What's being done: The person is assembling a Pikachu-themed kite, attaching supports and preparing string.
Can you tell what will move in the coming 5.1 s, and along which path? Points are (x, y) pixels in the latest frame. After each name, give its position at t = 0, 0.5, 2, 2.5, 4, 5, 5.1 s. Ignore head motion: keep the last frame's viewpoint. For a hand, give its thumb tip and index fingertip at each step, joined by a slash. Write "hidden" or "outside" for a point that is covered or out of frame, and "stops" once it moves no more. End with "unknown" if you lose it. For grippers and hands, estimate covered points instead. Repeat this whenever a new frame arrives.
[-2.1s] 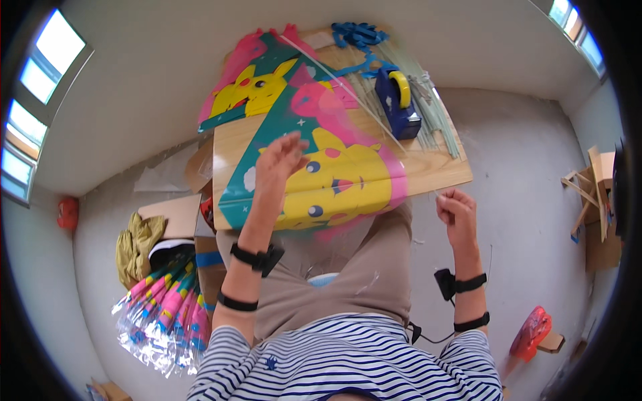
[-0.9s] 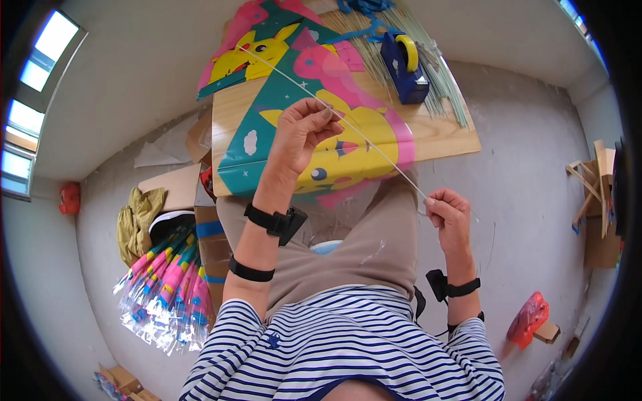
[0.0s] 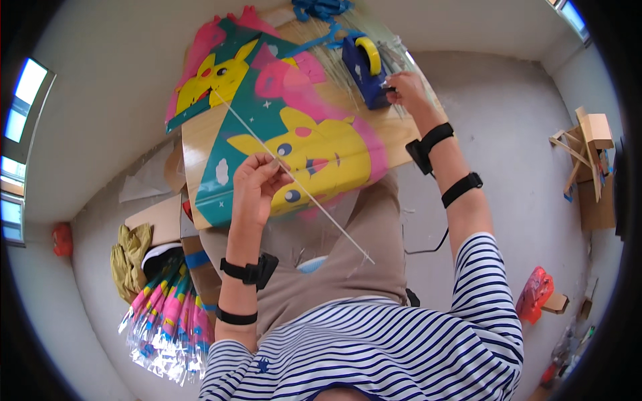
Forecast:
thin pale support stick: (289, 174) (324, 174) (400, 177) (373, 114) (373, 115) (400, 193) (400, 194)
strip of clear tape: hidden (383, 88) (421, 197) (423, 191) (423, 196) (426, 211) (425, 211)
left hand: (273, 161)/(273, 160) (315, 163)/(316, 163) (396, 158)/(397, 154) (369, 97)/(368, 91) (365, 95)/(366, 92) (396, 171)/(397, 170) (396, 170)/(397, 169)
right hand: (386, 76)/(387, 78) (384, 77)/(385, 78) (446, 267)/(448, 266) (454, 270)/(455, 271) (454, 279)/(454, 279) (449, 282)/(449, 283) (449, 281)/(449, 282)

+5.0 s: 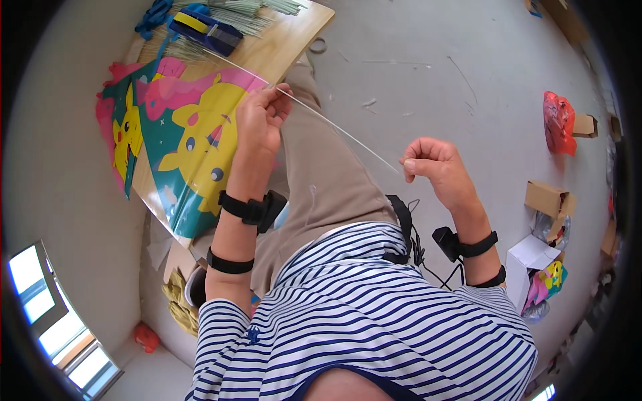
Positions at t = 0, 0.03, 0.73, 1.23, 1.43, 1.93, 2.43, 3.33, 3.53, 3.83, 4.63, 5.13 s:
thin pale support stick: (301, 102) (301, 103) (274, 92) (210, 70) (194, 53) (226, 20) (248, 30) (248, 30) (248, 30) (248, 30) hidden hidden
strip of clear tape: (319, 103) (319, 104) (318, 96) (325, 92) (327, 93) (317, 91) (305, 88) (324, 89) (316, 84) (243, 88) (158, 247) (162, 218)
left hand: (272, 89)/(274, 86) (271, 88)/(274, 86) (250, 84)/(254, 83) (187, 63)/(189, 63) (171, 44)/(174, 44) (199, 10)/(199, 9) (221, 40)/(224, 43) (238, 36)/(237, 37) (223, 32)/(220, 33) (123, 94)/(122, 90) (133, 299)/(128, 298) (137, 286)/(137, 284)
right hand: (408, 163)/(409, 164) (407, 162)/(409, 164) (416, 158)/(416, 158) stops

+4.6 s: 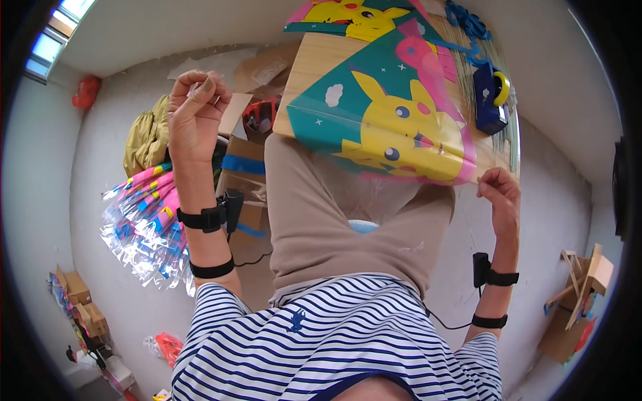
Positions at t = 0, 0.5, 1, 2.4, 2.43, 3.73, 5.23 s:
strip of clear tape: (346, 128) (370, 121) (362, 121) (371, 128) stops
left hand: (207, 84)/(202, 73) (219, 82)/(219, 79) (248, 93)/(246, 86) (277, 97)/(277, 98) (277, 98)/(277, 98) (270, 98)/(270, 97) (280, 102)/(279, 100)
right hand: (484, 186)/(483, 180) (480, 160)/(480, 155) (455, 148)/(456, 147) (459, 150)/(459, 149) (459, 150)/(459, 149) (451, 151)/(452, 151) (459, 154)/(459, 154)

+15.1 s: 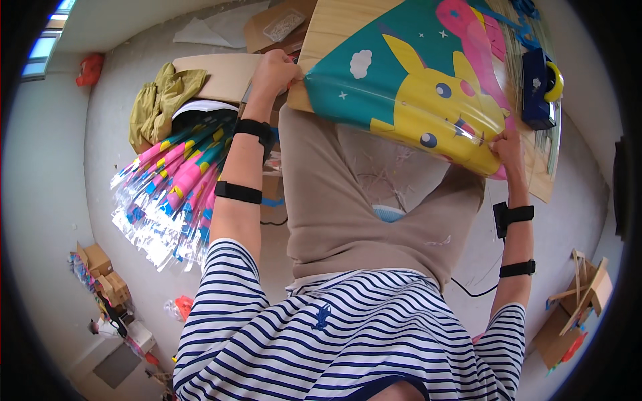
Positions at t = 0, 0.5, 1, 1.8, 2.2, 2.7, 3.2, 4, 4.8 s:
left hand: (297, 75)/(290, 71) (338, 94)/(337, 82) (347, 108)/(344, 87) (347, 112)/(345, 90) (365, 144)/(369, 109) (380, 160)/(384, 118) (380, 161)/(383, 127) (297, 118)/(301, 99) (302, 103)/(309, 84)
right hand: (492, 144)/(495, 142) (490, 143)/(494, 141) (489, 141)/(493, 141) (504, 147)/(508, 144) (411, 93)/(410, 86) (352, 80)/(351, 81) (317, 76)/(317, 75) (314, 68)/(314, 66) (364, 87)/(362, 89)

